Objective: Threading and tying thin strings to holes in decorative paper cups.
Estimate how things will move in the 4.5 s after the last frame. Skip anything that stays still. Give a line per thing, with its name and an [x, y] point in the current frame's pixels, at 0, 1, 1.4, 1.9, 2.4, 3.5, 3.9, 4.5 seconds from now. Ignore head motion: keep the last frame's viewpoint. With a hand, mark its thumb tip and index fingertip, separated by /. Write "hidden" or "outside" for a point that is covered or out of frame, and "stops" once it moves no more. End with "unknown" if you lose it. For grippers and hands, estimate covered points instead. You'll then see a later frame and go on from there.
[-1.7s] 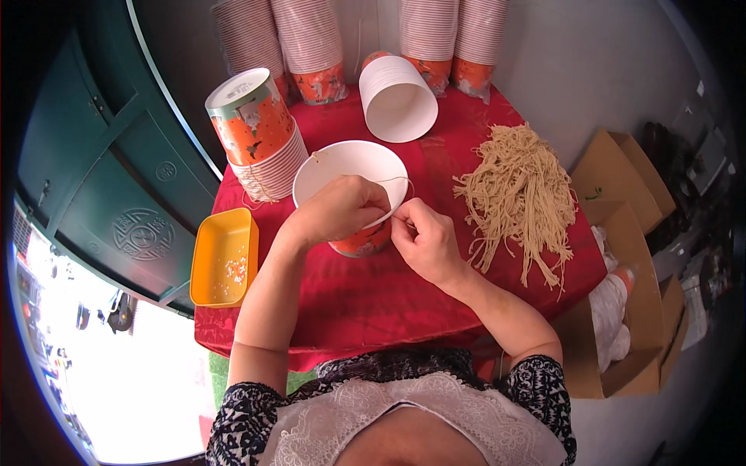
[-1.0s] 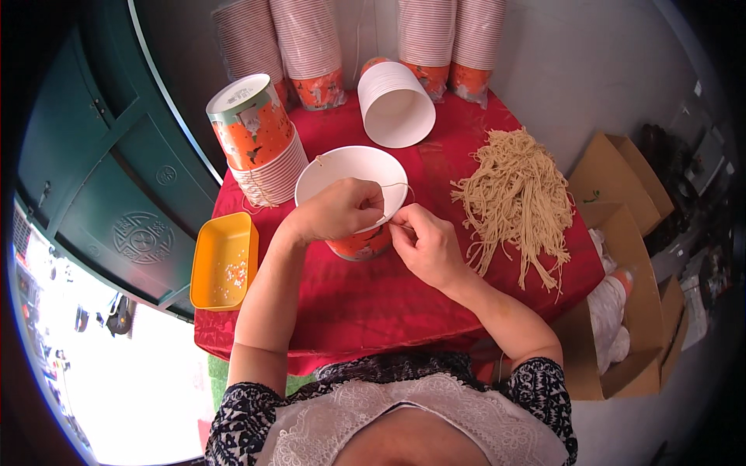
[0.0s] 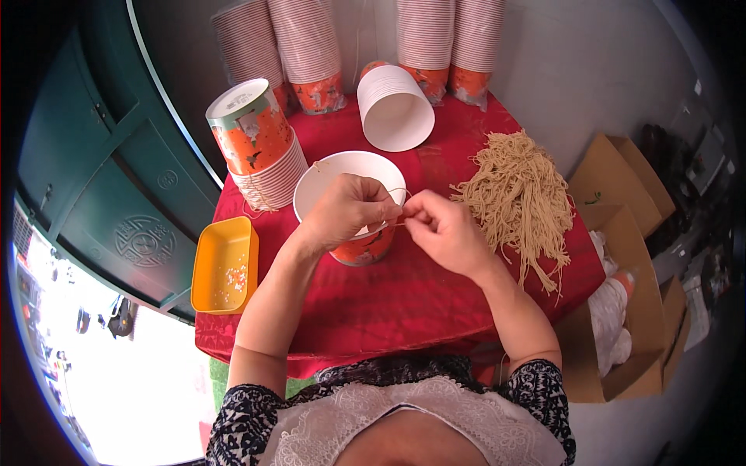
left hand: [394, 211]/[390, 218] [390, 210]/[390, 208] [390, 210]/[389, 205] [391, 212]/[387, 209] [390, 205]/[388, 211] [383, 221]/[382, 214] [380, 205]/[381, 197] [388, 207]/[382, 201]
right hand: [409, 221]/[408, 216] [409, 207]/[402, 197] [404, 211]/[399, 202] [402, 213]/[404, 206] [400, 213]/[404, 207] [400, 213]/[399, 207] [404, 208]/[397, 201] [400, 206]/[396, 194]

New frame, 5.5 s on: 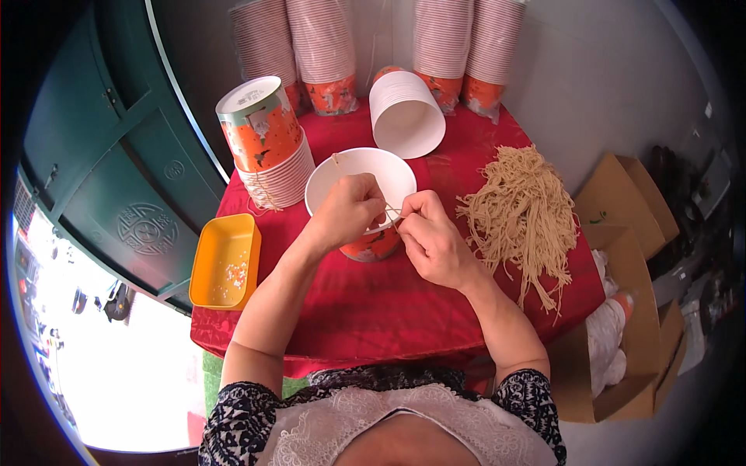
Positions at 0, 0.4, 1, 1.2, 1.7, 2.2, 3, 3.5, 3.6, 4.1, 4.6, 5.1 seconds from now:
orange Halloween paper cup: [361, 202] [362, 204] [364, 203] [364, 203] [365, 203] [364, 203] [362, 204] [362, 204] [363, 205] [376, 197] [337, 163] [182, 136]
thin beige string: [393, 209] [395, 205] [362, 184] [359, 183] [359, 181] [361, 184] [393, 192] [395, 186] [396, 187] [405, 173] [296, 182] [192, 199]
left hand: [376, 203]/[375, 210] [376, 203]/[376, 202] [386, 225]/[389, 217] [388, 218]/[389, 213] [390, 209]/[388, 204] [387, 218]/[396, 211] [384, 216]/[382, 215] [382, 223]/[380, 221] [383, 223]/[381, 221] [343, 230]/[337, 219] [304, 245]/[299, 240] [141, 159]/[138, 155]
right hand: [405, 232]/[409, 233] [406, 219]/[409, 218] [402, 219]/[407, 216] [401, 220]/[405, 215] [403, 221]/[403, 218] [403, 216]/[400, 221] [409, 219]/[412, 217] [420, 210]/[426, 210] [419, 210]/[423, 207] [413, 205]/[418, 198] [405, 216]/[400, 216] [417, 197]/[411, 187]

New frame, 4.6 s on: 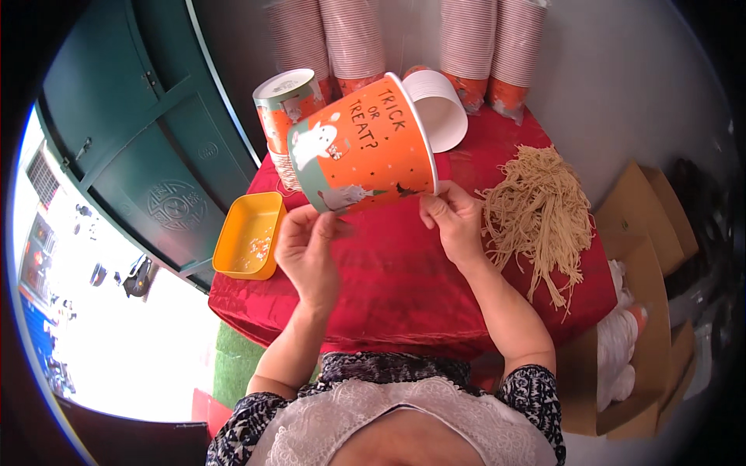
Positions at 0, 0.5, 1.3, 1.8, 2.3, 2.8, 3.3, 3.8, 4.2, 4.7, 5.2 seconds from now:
orange Halloween paper cup: [364, 146] [224, 113] [280, 81] [293, 95] [296, 106] stops
orange Halloween paper cup: [437, 121] [437, 121] [437, 121] [437, 121] [437, 121] [437, 121] [437, 121] [437, 121] [437, 121] [431, 123] [432, 140]
thin beige string: [325, 161] [228, 170] [291, 163] [291, 167] [292, 170] [291, 169] [293, 170] hidden hidden hidden hidden
left hand: [327, 215]/[323, 210] [184, 130]/[180, 127] [252, 69]/[249, 66] [269, 80]/[267, 74] [277, 90]/[276, 86] [279, 94]/[278, 88] [280, 95]/[275, 95] [333, 108]/[332, 104] [426, 100]/[432, 92] [411, 100]/[414, 95] [397, 121]/[414, 97]
right hand: [423, 198]/[419, 198] [437, 184]/[432, 175] [434, 194]/[431, 193] [432, 200]/[429, 199] [431, 202]/[429, 203] [431, 203]/[428, 204] [430, 203]/[428, 204] [425, 204]/[423, 203] [425, 206]/[426, 205] [428, 207]/[428, 205] [428, 206]/[430, 187]

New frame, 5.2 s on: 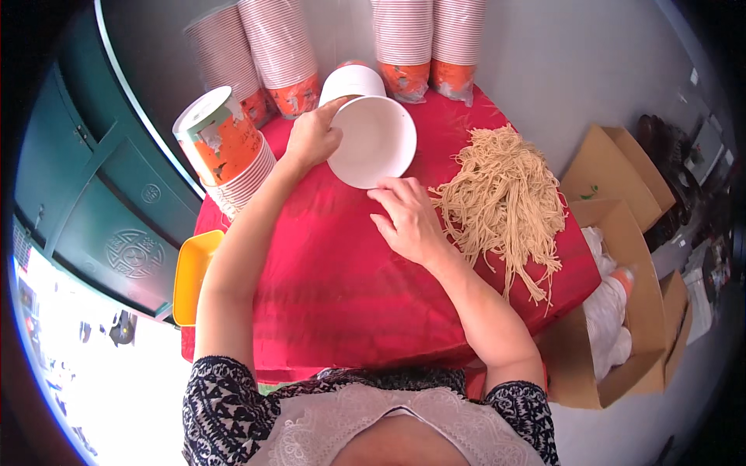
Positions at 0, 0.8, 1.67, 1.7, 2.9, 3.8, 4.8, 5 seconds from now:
orange Halloween paper cup: [371, 142] [340, 191] [345, 191] [345, 190] [352, 190] [320, 215] stops
left hand: [330, 128]/[346, 97] [347, 230]/[330, 155] [349, 239]/[344, 228] [349, 239]/[346, 228] [341, 238]/[335, 234] [185, 282]/[187, 271] [283, 306]/[295, 299] [288, 308]/[299, 301]
right hand: [377, 217]/[375, 196] [370, 225]/[368, 214] [362, 230]/[363, 226] [362, 231]/[364, 228] [354, 240]/[358, 234] [425, 223]/[415, 209] [493, 267]/[497, 266] [489, 268]/[493, 268]

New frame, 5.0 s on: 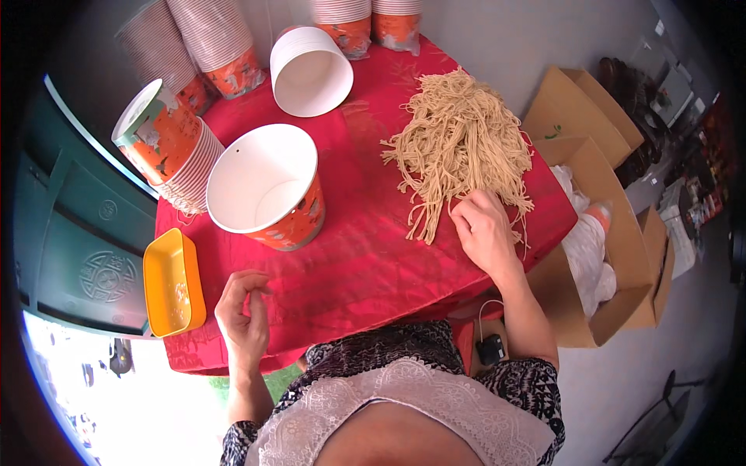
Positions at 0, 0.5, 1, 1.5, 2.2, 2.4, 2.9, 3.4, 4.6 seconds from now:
orange Halloween paper cup: [268, 186] [268, 186] [268, 186] [268, 186] [268, 186] [268, 186] [277, 201] stops
thin beige string: [449, 206] [400, 225] [376, 237] [385, 233] [337, 262] [333, 245] [330, 231] [326, 229] [322, 221]
left hand: [254, 293]/[263, 284] [287, 296]/[295, 288] [345, 279]/[352, 282] [337, 296]/[340, 298] [262, 264]/[251, 261] [267, 236]/[258, 217] [271, 237]/[265, 227] [270, 231]/[270, 221] [300, 227]/[315, 207]
right hand: [456, 216]/[460, 215] [389, 267]/[391, 266] [343, 300]/[342, 299] [336, 299]/[326, 277] [345, 266]/[348, 270] [342, 250]/[347, 257] [341, 239]/[348, 244] [338, 236]/[345, 242] [327, 226]/[329, 222]

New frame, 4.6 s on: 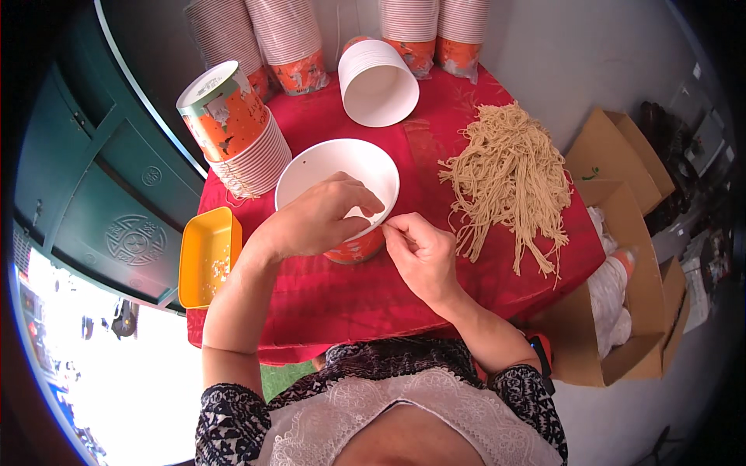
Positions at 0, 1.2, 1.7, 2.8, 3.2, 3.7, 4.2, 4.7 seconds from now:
thin beige string: [382, 225] [380, 222] [390, 211] [384, 201] [387, 199] [387, 193] [391, 196] [388, 206]
left hand: [361, 226]/[377, 211] [375, 207]/[375, 216] [383, 215]/[383, 213] [380, 214]/[372, 210] [379, 212]/[378, 205] [375, 210]/[373, 201] [375, 209]/[373, 208] [364, 201]/[363, 205]
right hand: [385, 230]/[388, 227] [385, 230]/[386, 228] [416, 204]/[405, 203] [393, 207]/[395, 204] [393, 206]/[390, 198] [390, 205]/[384, 193] [394, 211]/[400, 207] [394, 233]/[398, 232]

